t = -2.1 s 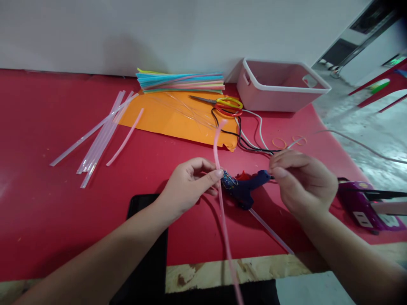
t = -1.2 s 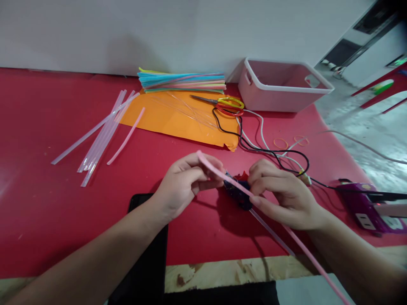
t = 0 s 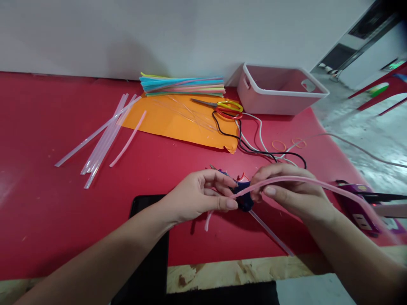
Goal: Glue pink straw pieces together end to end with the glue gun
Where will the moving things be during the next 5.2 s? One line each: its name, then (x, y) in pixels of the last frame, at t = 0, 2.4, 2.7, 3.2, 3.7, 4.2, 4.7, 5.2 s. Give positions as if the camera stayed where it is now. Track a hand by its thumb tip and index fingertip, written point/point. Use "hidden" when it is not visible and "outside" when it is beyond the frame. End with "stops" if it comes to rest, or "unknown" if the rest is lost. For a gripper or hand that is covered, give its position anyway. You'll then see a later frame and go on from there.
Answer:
long joined pink straw: (275, 180) (217, 129) (217, 132) (221, 134) (222, 134) (224, 133) (227, 129) (231, 133)
blue hot glue gun: (242, 193) hidden (289, 181) (275, 187) (271, 190) (271, 188) stops
left hand: (243, 208)/(234, 188) (224, 181)/(225, 166) (225, 183)/(224, 164) (226, 190)/(228, 163) (230, 191)/(225, 156) (231, 194)/(225, 156) (233, 198)/(226, 157) (233, 200)/(229, 160)

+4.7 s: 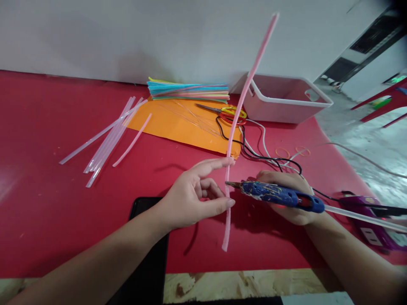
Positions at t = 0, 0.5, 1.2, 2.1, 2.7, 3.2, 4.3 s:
long joined pink straw: (233, 133) (236, 137) (232, 142) (235, 138) (235, 137) (234, 141) (238, 139)
blue hot glue gun: (278, 194) (277, 193) (278, 197) (278, 195) (278, 195) (286, 189) (278, 192)

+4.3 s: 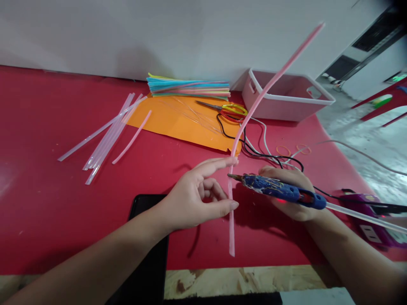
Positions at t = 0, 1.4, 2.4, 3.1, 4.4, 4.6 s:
left hand: (242, 206)/(235, 161) (242, 208)/(235, 161) (242, 211)/(237, 161) stops

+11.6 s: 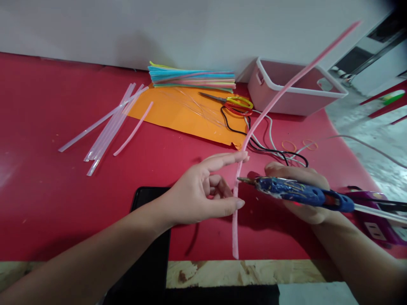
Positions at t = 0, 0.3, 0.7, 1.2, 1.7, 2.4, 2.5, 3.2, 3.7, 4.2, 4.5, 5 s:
long joined pink straw: (252, 129) (255, 129) (254, 129) (253, 128) (252, 128) (237, 117) (233, 115) (213, 144) (202, 180) (191, 205) (190, 206) (189, 213)
blue hot glue gun: (299, 192) (297, 194) (295, 196) (293, 195) (293, 194) (299, 177) (290, 171) (277, 157) (320, 153) (314, 165) (291, 181) (280, 189)
left hand: (249, 206)/(246, 157) (249, 206)/(247, 158) (248, 205)/(246, 158) (250, 205)/(246, 157) (249, 206)/(246, 156) (238, 180)/(240, 145) (227, 166)/(236, 143) (214, 145)/(212, 143) (202, 145)/(205, 141) (213, 159)/(210, 163) (216, 159)/(212, 164) (223, 162)/(217, 172)

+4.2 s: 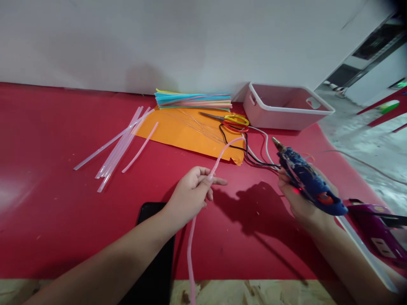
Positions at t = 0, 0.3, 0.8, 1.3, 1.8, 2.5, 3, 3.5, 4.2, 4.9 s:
long joined pink straw: (194, 220) (193, 221) (193, 228) (195, 230) (195, 229) (195, 229) (195, 230) (192, 232) stops
blue hot glue gun: (308, 180) (287, 196) (277, 204) (278, 209) (273, 208) (278, 205) (275, 212) (279, 205) (280, 207) (280, 208)
left hand: (214, 175)/(211, 179) (216, 175)/(212, 180) (222, 179)/(218, 188) (222, 181)/(220, 186) (221, 180)/(220, 186) (219, 180)/(218, 186) (221, 182)/(220, 188) (224, 181)/(223, 189) (226, 183)/(222, 191) (224, 179)/(223, 187)
right hand: (276, 181)/(280, 179) (267, 192)/(269, 188) (263, 203)/(262, 197) (265, 203)/(261, 196) (266, 201)/(259, 196) (265, 199)/(261, 193) (267, 203)/(262, 196) (265, 201)/(262, 195) (267, 201)/(264, 195) (267, 200)/(266, 194)

